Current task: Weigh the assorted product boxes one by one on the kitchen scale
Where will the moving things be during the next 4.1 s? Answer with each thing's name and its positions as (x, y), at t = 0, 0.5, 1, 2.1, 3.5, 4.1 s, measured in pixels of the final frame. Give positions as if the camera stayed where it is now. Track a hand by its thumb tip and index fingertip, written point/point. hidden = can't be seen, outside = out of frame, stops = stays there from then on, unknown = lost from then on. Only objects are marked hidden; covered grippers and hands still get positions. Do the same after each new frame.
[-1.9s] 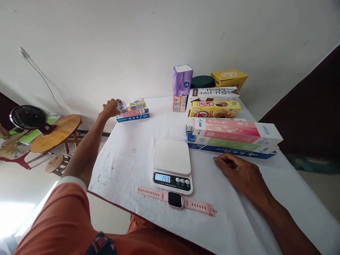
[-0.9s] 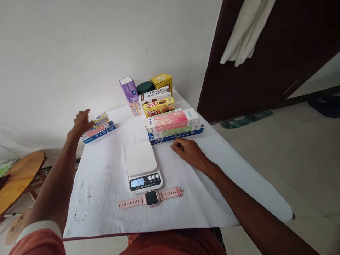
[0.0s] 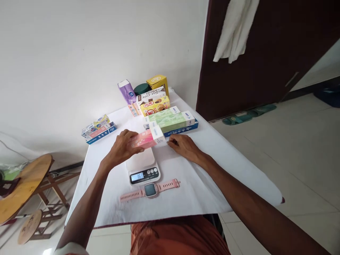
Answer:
pink toothpaste box: (146, 138) (138, 153) (106, 141) stops
green toothpaste box: (173, 122) (173, 122) (173, 122) (173, 121) (139, 150) (104, 134)
left hand: (144, 148)/(139, 137) (137, 164)/(135, 145) (103, 146)/(102, 139) (167, 128)/(161, 119) (134, 159)/(131, 148) (100, 139)/(99, 132)

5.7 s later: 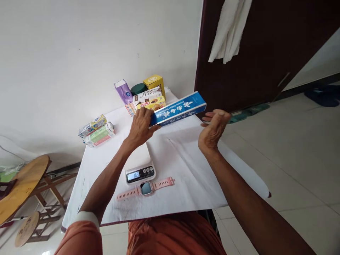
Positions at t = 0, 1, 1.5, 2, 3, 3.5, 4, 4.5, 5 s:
blue toothpaste box: (176, 110) (143, 153) (105, 132) (99, 129) (95, 131) stops
green toothpaste box: (161, 116) (161, 116) (161, 116) (161, 116) (159, 115) (162, 115) (146, 144) (143, 147) (112, 127)
left hand: (158, 126)/(155, 117) (131, 166)/(127, 148) (99, 145)/(97, 136) (92, 137)/(91, 130) (154, 112)/(147, 106) (158, 122)/(153, 113) (143, 152)/(137, 141) (138, 161)/(132, 141) (106, 138)/(102, 128)

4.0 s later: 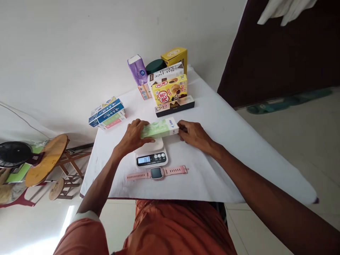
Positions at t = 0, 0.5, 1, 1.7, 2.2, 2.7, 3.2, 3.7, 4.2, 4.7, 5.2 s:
green toothpaste box: (159, 129) (154, 132) (121, 110) (104, 102) stops
black and silver box: (175, 107) (175, 107) (175, 107) (175, 107) (175, 107) (187, 103) (156, 125) (147, 140) (133, 135) (115, 127) (110, 125)
left hand: (156, 138)/(151, 125) (150, 145)/(145, 125) (118, 120)/(114, 110) (106, 109)/(98, 100) (160, 109)/(160, 99) (175, 112)/(174, 106) (146, 135)/(144, 127) (142, 147)/(140, 134) (129, 140)/(128, 132) (113, 133)/(111, 127) (124, 121)/(123, 115)
right hand: (177, 131)/(177, 133) (176, 131)/(176, 132) (174, 130)/(177, 133) (175, 130)/(177, 133) (177, 129)/(179, 132) (178, 129)/(180, 132) (177, 130)/(178, 133) (171, 135)/(173, 134) (173, 131)/(173, 133) stops

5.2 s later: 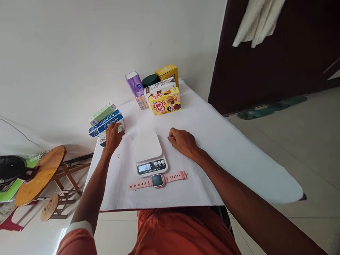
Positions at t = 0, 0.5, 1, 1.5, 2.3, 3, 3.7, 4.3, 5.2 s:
yellow snack box: (165, 101) (166, 101) (166, 105) (140, 140) (124, 136) (106, 130) (105, 123) stops
white Super Meal box: (160, 87) (160, 87) (160, 87) (160, 87) (160, 87) (160, 87) (160, 87) (165, 94) (168, 91)
left hand: (123, 131)/(123, 125) (164, 106)/(159, 96) (158, 107)/(156, 99) (132, 143)/(128, 135) (119, 143)/(113, 135) (102, 132)/(96, 126) (120, 121)/(105, 107) (159, 99)/(158, 84) (160, 99)/(158, 83)

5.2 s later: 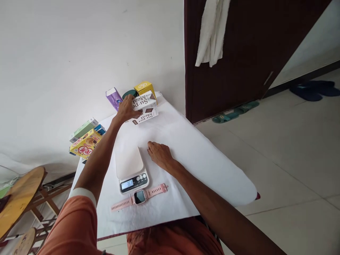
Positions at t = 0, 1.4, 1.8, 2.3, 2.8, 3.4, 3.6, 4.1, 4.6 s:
white Super Meal box: (144, 108) (87, 156) (90, 156) (82, 156) stops
purple tissue pack: (114, 98) (114, 98) (114, 98) (114, 98) (116, 99) (106, 96) (115, 129) (118, 153) (102, 160)
left hand: (139, 114)/(135, 100) (84, 162)/(77, 148) (85, 162)/(80, 149) unknown

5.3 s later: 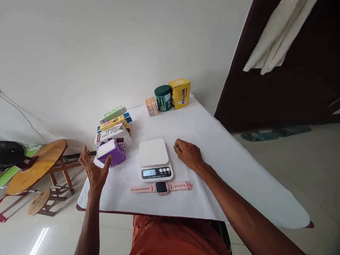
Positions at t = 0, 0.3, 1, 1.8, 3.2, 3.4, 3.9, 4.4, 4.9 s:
orange soap pack: (152, 106) (152, 106) (154, 104) (152, 138) (148, 147) (137, 144) (123, 153) (123, 150) (123, 150)
left hand: (113, 155)/(88, 143) (155, 116)/(142, 101) (157, 103)/(149, 99) (152, 140)/(145, 127) (130, 166)/(126, 157) (127, 166)/(125, 158) (103, 162)/(101, 162) (111, 164)/(100, 159) (136, 160)/(135, 154)
right hand: (177, 145)/(175, 148) (178, 146)/(176, 148) (177, 145)/(176, 147) (177, 145)/(175, 147) (150, 154)/(144, 142) (136, 152)/(135, 137) (125, 156)/(121, 148) (135, 139)/(132, 132) (158, 102)/(163, 90)

